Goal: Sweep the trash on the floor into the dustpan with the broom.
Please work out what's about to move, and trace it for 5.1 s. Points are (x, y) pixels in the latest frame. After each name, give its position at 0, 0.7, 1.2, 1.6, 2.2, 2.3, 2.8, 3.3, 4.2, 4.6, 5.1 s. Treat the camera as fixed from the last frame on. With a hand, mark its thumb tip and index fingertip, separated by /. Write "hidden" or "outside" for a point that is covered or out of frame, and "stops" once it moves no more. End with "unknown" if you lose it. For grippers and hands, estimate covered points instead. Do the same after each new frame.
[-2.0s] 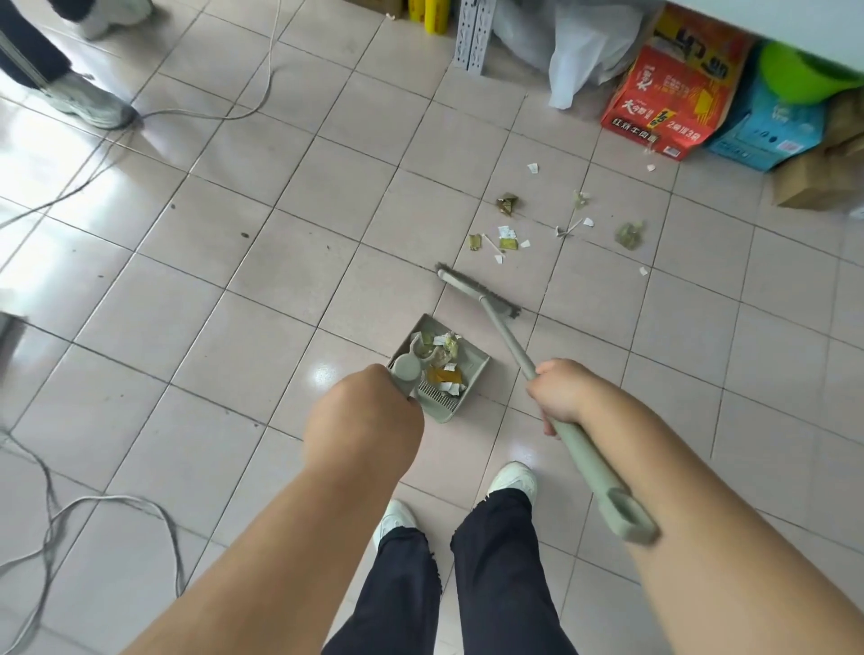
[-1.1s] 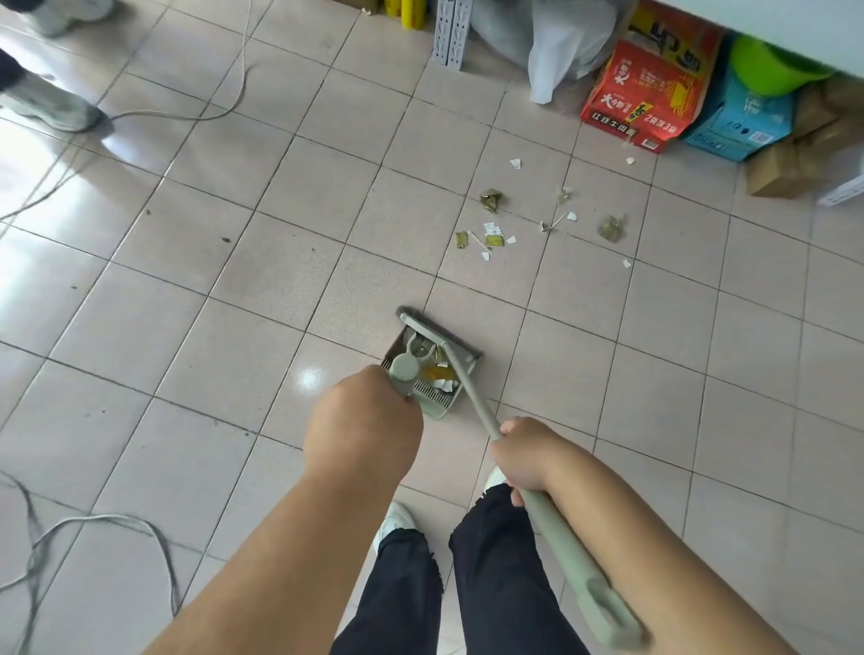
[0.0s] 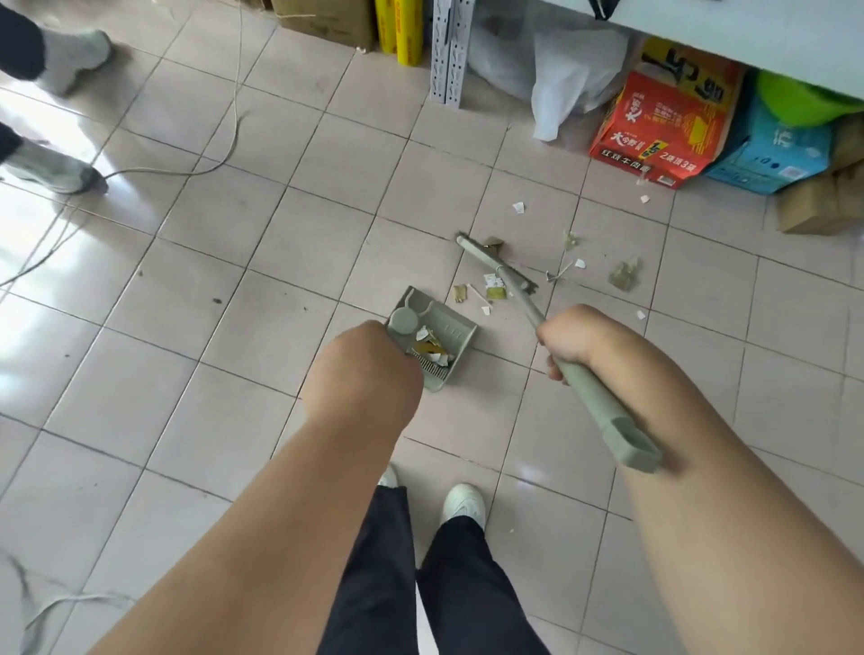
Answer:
gray-green broom: (531, 311) (512, 325) (474, 323) (521, 327) (473, 367) (490, 363) (453, 366) (588, 309) (690, 205) (639, 215) (615, 234)
gray-green long-handled dustpan: (431, 339) (412, 279) (412, 275) (410, 287) (393, 308) (398, 304) (403, 289) (562, 220) (643, 151) (601, 140) (581, 146)
crumpled brown scrap: (494, 246) (452, 276) hidden hidden hidden hidden hidden hidden hidden hidden hidden
crumpled pale green wrapper: (624, 274) (624, 274) (624, 274) (624, 274) (624, 274) (624, 274) (624, 274) (624, 274) (624, 274) (635, 262) (595, 255)
left hand: (387, 355)/(387, 363) (375, 300)/(369, 308) (370, 302)/(368, 309) (359, 324)/(352, 333) (335, 340)/(330, 349) (336, 338)/(330, 346) (362, 323)/(354, 330) (503, 252)/(499, 258) (580, 167)/(578, 171) (541, 164)/(537, 167) (540, 171)/(541, 167)
right hand: (546, 342)/(541, 357) (536, 361)/(518, 363) (485, 352)/(483, 356) (541, 365)/(524, 364) (498, 398)/(487, 405) (511, 395)/(495, 391) (463, 407)/(461, 410) (614, 344)/(597, 345) (700, 231)/(689, 237) (646, 241)/(636, 251) (635, 263)/(625, 267)

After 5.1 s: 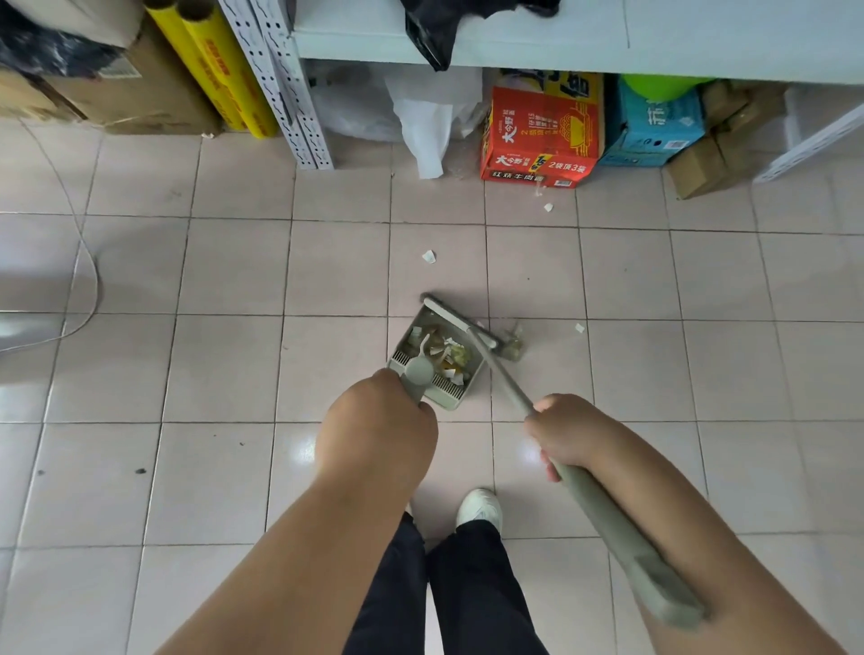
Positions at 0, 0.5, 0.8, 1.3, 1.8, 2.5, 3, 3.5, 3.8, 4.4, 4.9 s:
gray-green broom: (514, 390) (538, 367) (506, 411) (559, 418) (522, 448) (499, 528) (479, 517) (499, 522) (469, 521) (600, 490) (666, 388)
gray-green long-handled dustpan: (439, 357) (447, 366) (454, 369) (427, 400) (392, 460) (392, 535) (397, 552) (407, 536) (414, 524) (555, 453) (621, 363)
crumpled pale green wrapper: (510, 343) (509, 360) (502, 372) (494, 374) (477, 404) (456, 458) (443, 459) (429, 459) hidden hidden hidden
left hand: (403, 397)/(401, 405) (400, 402)/(396, 408) (401, 400)/(399, 407) (353, 450)/(348, 461) (346, 515)/(339, 531) (319, 551)/(312, 568) (321, 579)/(310, 597) (326, 561)/(319, 581) (336, 553)/(329, 571) (500, 462)/(497, 468) (582, 361)/(588, 367)
right hand: (543, 425)/(534, 430) (555, 401)/(544, 403) (528, 441)/(514, 433) (577, 460)/(566, 463) (536, 484)/(532, 493) (517, 569)/(503, 569) (492, 562)/(484, 552) (520, 570)/(507, 564) (480, 564)/(483, 558) (621, 530)/(606, 525) (675, 424)/(668, 429)

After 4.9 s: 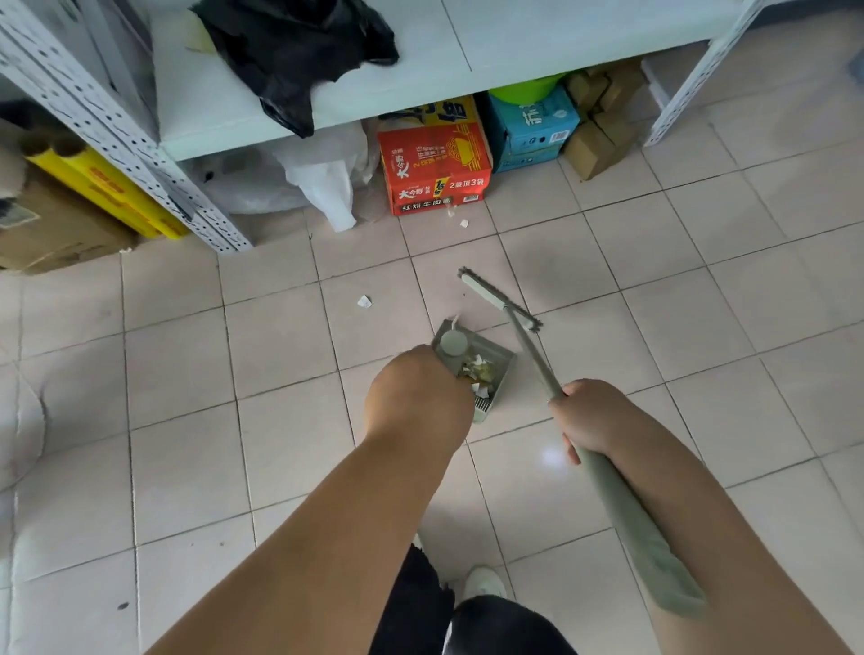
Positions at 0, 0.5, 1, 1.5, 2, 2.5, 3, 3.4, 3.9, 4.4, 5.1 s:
gray-green broom: (547, 375) (556, 356) (593, 332) (532, 341) (550, 325) (492, 375) (518, 369) (490, 398) (499, 359) (462, 393) (461, 375)
gray-green long-handled dustpan: (473, 370) (514, 320) (511, 315) (483, 322) (445, 320) (416, 349) (389, 362) (374, 399) (375, 367) (377, 348) (370, 346)
left hand: (440, 378)/(437, 385) (472, 342)/(472, 346) (468, 330)/(464, 336) (443, 342)/(445, 347) (411, 357)/(408, 366) (382, 389)/(377, 395) (338, 414)/(326, 427) (318, 451)/(308, 463) (336, 406)/(328, 414) (348, 376)/(342, 382) (335, 381)/(330, 388)
right hand: (564, 408)/(560, 415) (574, 385)/(567, 389) (627, 358)/(613, 366) (556, 366)/(547, 371) (576, 352)/(564, 350) (513, 398)/(506, 398) (539, 397)/(532, 393) (512, 435)/(507, 443) (522, 389)/(514, 385) (480, 421)/(475, 422) (477, 403)/(472, 409)

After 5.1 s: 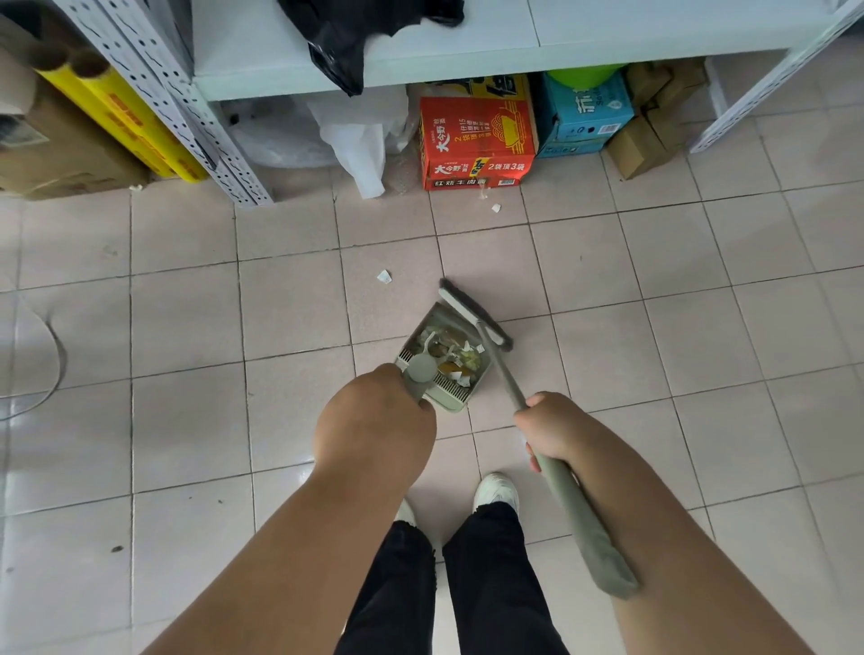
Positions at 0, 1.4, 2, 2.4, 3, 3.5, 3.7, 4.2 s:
gray-green broom: (512, 386) (470, 284) (561, 195) (553, 226) (540, 207) (566, 231) (544, 210) (474, 246)
gray-green long-handled dustpan: (445, 358) (375, 282) (490, 175) (506, 161) (506, 171) (489, 176) (468, 186) (427, 204)
left hand: (405, 390)/(401, 398) (326, 323)/(325, 329) (461, 200)/(459, 202) (475, 179)/(475, 180) (474, 182)/(473, 185) (450, 194)/(448, 197) (423, 214)/(421, 219) (380, 253)/(377, 257)
right hand: (527, 418)/(519, 422) (490, 304)/(484, 309) (576, 206)/(575, 223) (570, 244)/(568, 256) (550, 225)/(544, 232) (593, 245)/(579, 258) (566, 225)/(560, 235) (487, 265)/(491, 274)

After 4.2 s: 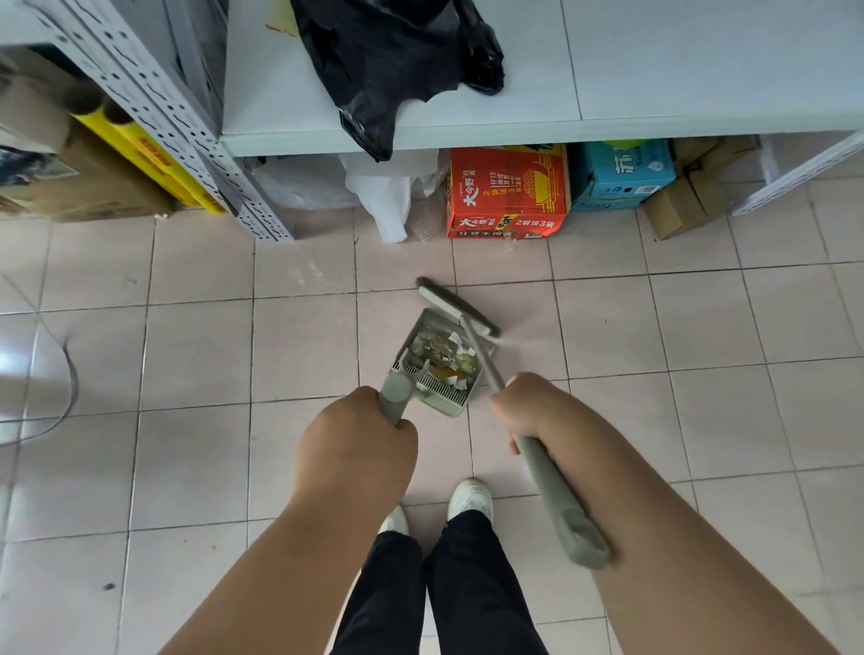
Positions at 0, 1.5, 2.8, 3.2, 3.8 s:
gray-green broom: (491, 371) (462, 402) (447, 448) (421, 446) (428, 413)
gray-green long-handled dustpan: (441, 363) (366, 426) (363, 419) (362, 422) (386, 405)
left hand: (385, 417)/(381, 427) (303, 483)/(306, 489) (304, 478)/(308, 481) (305, 477)/(308, 483) (349, 461)/(346, 469)
right hand: (504, 400)/(508, 402) (482, 435)/(479, 440) (479, 480)/(464, 490) (440, 483)/(438, 479) (430, 436)/(430, 443)

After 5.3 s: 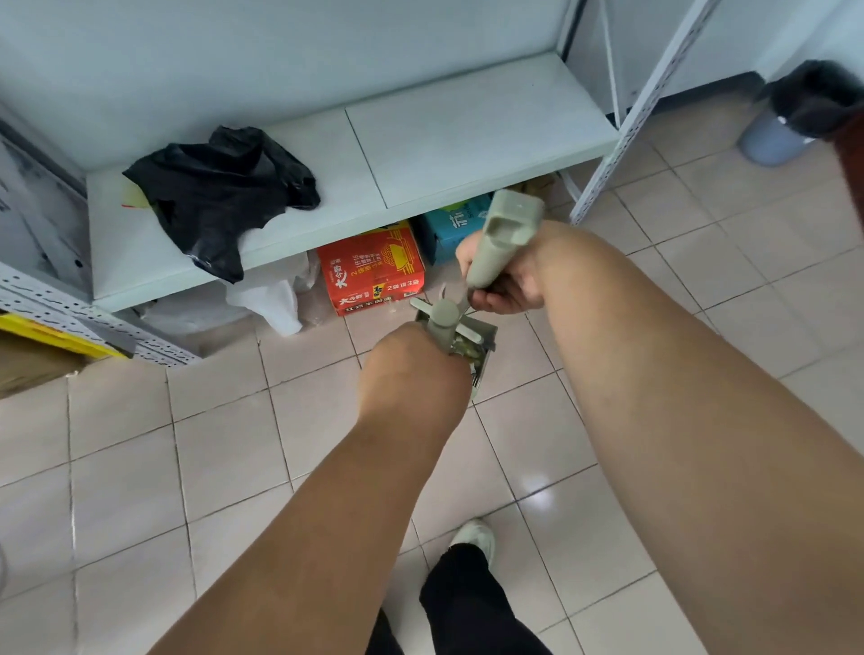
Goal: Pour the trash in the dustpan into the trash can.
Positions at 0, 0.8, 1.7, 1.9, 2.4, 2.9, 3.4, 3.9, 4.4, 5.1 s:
gray-green broom: (470, 290) (681, 134) outside outside outside outside outside outside outside outside
gray-green long-handled dustpan: (458, 343) (673, 166) outside outside outside outside outside outside outside outside
left hand: (437, 354)/(435, 361) (648, 178)/(650, 176) outside outside outside outside outside outside outside outside
right hand: (464, 274)/(470, 287) (666, 132)/(684, 130) outside outside outside outside outside outside outside outside

